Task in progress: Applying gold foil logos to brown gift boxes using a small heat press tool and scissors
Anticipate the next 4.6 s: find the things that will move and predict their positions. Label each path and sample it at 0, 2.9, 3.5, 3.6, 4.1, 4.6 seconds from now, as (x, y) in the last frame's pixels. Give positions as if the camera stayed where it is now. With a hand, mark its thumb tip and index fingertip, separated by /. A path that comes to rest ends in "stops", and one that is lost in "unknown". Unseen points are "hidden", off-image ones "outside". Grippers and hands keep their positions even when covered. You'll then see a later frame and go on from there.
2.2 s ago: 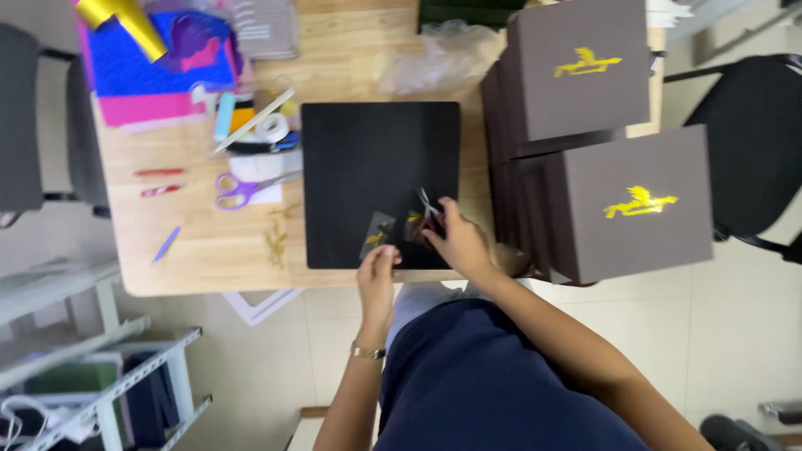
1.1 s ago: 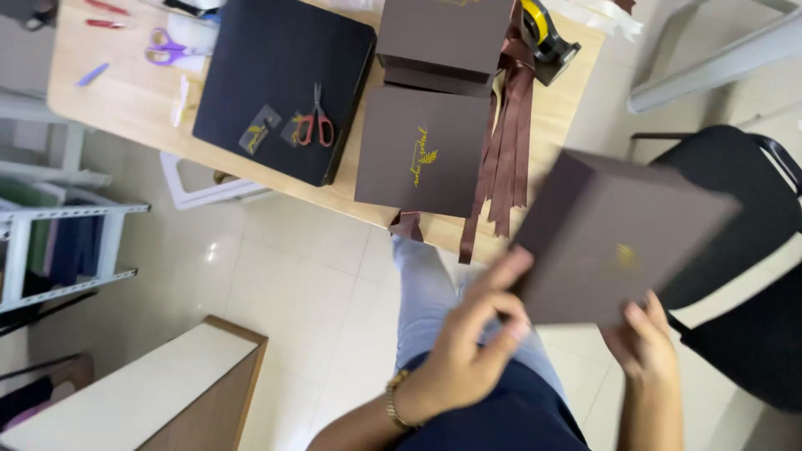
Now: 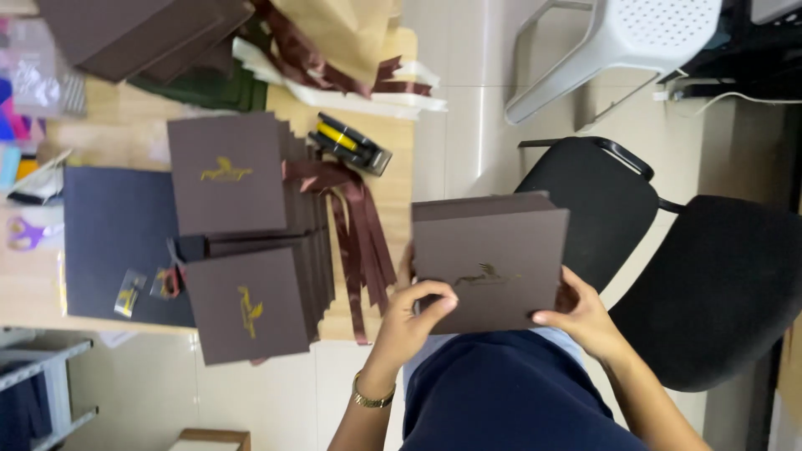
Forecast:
brown gift box with gold logo: (489, 269) (481, 176) (647, 31) (655, 28) (651, 20) (647, 77)
tan paper sheet: (341, 31) outside (750, 124) (766, 86) stops
left hand: (454, 299)/(456, 293) (478, 224)/(478, 222) (626, 24)/(618, 24) (639, 19)/(631, 21) (610, 3)/(609, 5) (574, 34)/(578, 38)
right hand: (524, 321)/(535, 264) (626, 24)/(625, 3) (711, 181)/(713, 167) (714, 180)/(715, 167) (722, 26)/(725, 21) (698, 49)/(707, 40)

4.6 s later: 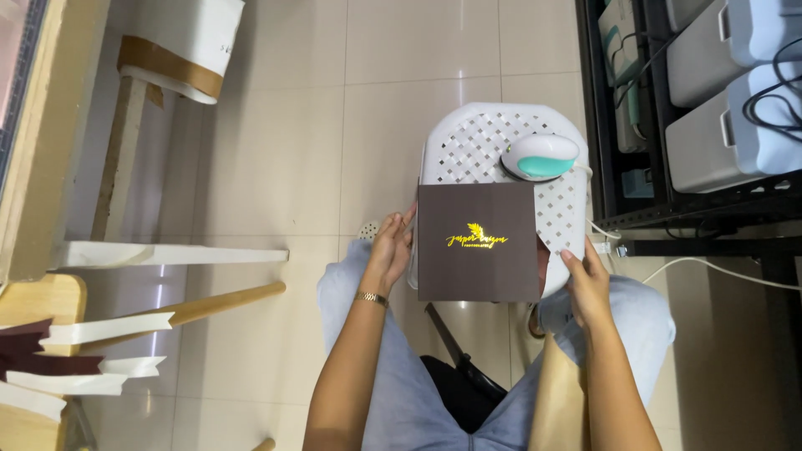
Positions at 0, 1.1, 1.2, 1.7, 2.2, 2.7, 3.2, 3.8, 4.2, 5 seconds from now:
tiny clear foil piece: hidden hidden hidden hidden (520, 303) (511, 303) (496, 308) (515, 334) (518, 344) (488, 284)
white perforated plastic stool: (504, 194) (496, 228) stops
left hand: (399, 214)/(401, 220) (432, 323)/(433, 320) (455, 339)/(455, 338) (487, 339)/(470, 305) (491, 327)/(491, 303) (507, 299)/(501, 282) (482, 302)/(479, 300) (506, 335)/(504, 321) (507, 346)/(490, 340) (461, 287)/(470, 278)
right hand: (563, 246)/(580, 229) (533, 334)/(530, 329) (498, 349)/(494, 340) (512, 343)/(513, 341) (528, 302)/(535, 298) (521, 316)/(529, 310) (514, 312)/(514, 312) (527, 336)/(531, 337) (535, 345)/(537, 345) (497, 282)/(492, 281)

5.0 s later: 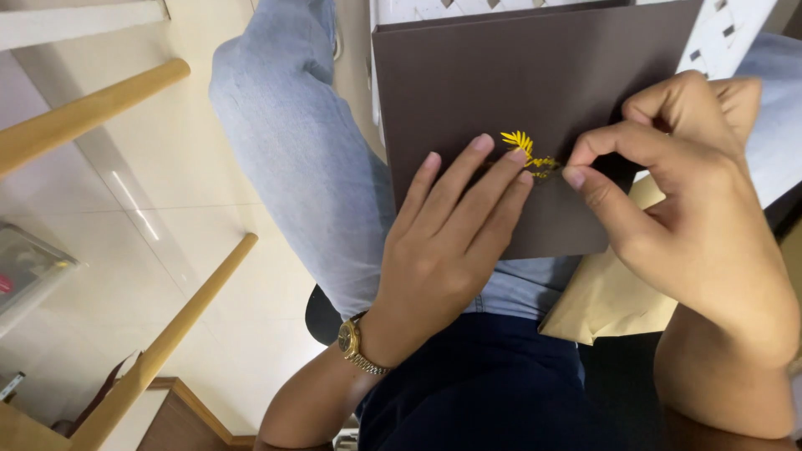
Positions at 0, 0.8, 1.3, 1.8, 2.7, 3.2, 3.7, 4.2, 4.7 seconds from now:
left hand: (509, 203)/(529, 178) (524, 201)/(545, 180) (526, 202)/(548, 179) (528, 202)/(549, 179) (524, 200)/(546, 179) (525, 201)/(546, 180) (523, 202)/(546, 180) (527, 200)/(549, 180) (535, 209)/(548, 179)
right hand: (577, 166)/(565, 163) (583, 155)/(582, 154) (580, 151)/(581, 152) stops

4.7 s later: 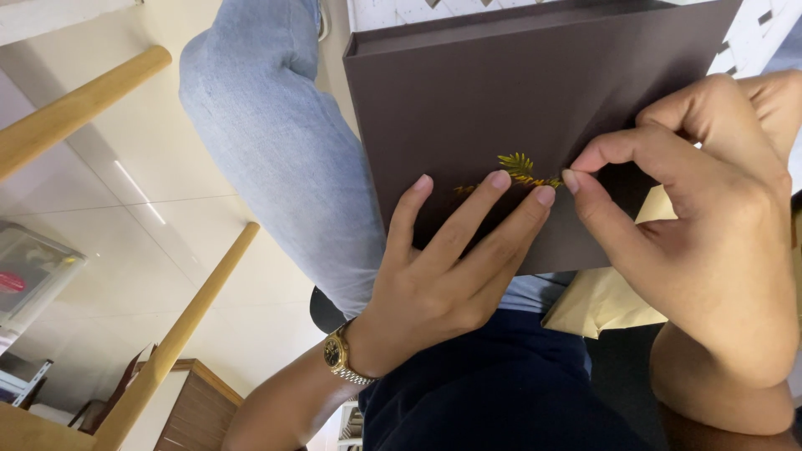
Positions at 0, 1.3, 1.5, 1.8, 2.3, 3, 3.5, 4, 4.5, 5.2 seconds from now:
tiny clear foil piece: (555, 179) (571, 176) (566, 176) (565, 180) (569, 175) (568, 176) (557, 187) (564, 198) (572, 212) (561, 199)
left hand: (532, 232)/(546, 199) (533, 225)/(553, 198) (536, 220)/(552, 198) (537, 217)/(554, 196) (533, 213)/(552, 195) (540, 223)/(549, 201) (520, 254)/(537, 224) (521, 253)/(543, 217) (533, 254)/(553, 231) (502, 246)/(540, 225)
right hand: (577, 157)/(581, 158) (579, 180)/(590, 158) (577, 184)/(584, 158) (579, 180)/(575, 165) (692, 174)/(703, 146) (614, 191)/(573, 174) (609, 188)/(569, 169) (648, 187)/(564, 177) (736, 230)/(684, 210) (626, 218)/(569, 193)

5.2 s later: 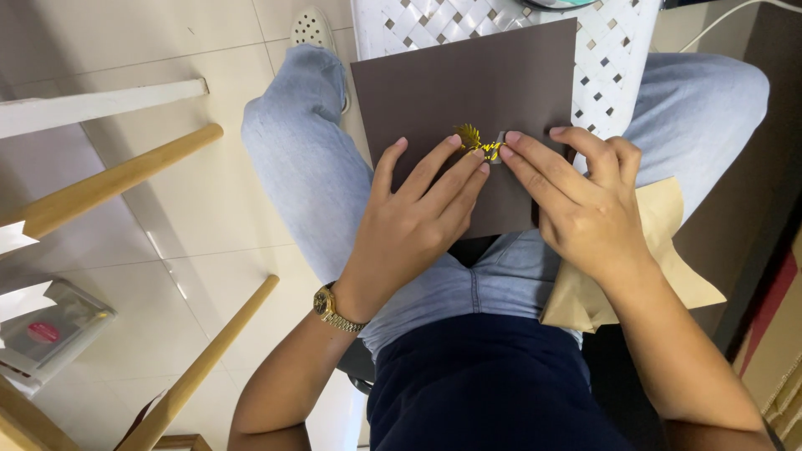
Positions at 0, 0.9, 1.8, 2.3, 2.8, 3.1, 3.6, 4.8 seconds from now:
tan paper sheet: (627, 269) (627, 269) (647, 260) (541, 343) (202, 389) (330, 357) (355, 257) (328, 148)
left hand: (463, 191)/(486, 167) (457, 193)/(473, 174) (590, 299)/(606, 267) (411, 373)/(427, 348) outside/(202, 428) (294, 373)/(261, 289) (327, 216)/(346, 216) (473, 161)/(490, 116)
right hand: (553, 167)/(506, 147) (664, 187)/(672, 159) (655, 293)/(653, 281) (614, 427)/(624, 417) outside (374, 371)/(383, 360) (398, 310)/(403, 304) (518, 144)/(525, 131)

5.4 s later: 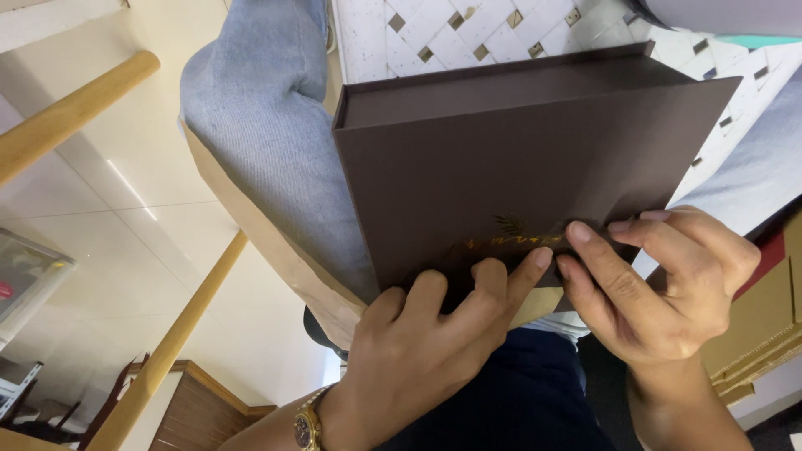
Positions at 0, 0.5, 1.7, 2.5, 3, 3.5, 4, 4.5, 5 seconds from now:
tan paper sheet: (298, 276) (298, 275) (295, 272) (382, 410) (510, 294) (495, 256) (500, 265) (502, 266) (483, 254)
left hand: (517, 292)/(543, 248) (520, 284)/(539, 248) (515, 286)/(541, 250) outside (593, 197)/(588, 140) (494, 276)/(531, 245) (492, 280)/(549, 247) (504, 295)/(555, 251) (506, 283)/(548, 252)
right hand: (572, 245)/(578, 229) (571, 246)/(577, 228) (575, 244)/(569, 229) (571, 243)/(570, 236) (582, 240)/(619, 223) (614, 216)/(625, 195) (594, 224)/(640, 203) (654, 168)/(668, 138) (679, 324)/(701, 303)

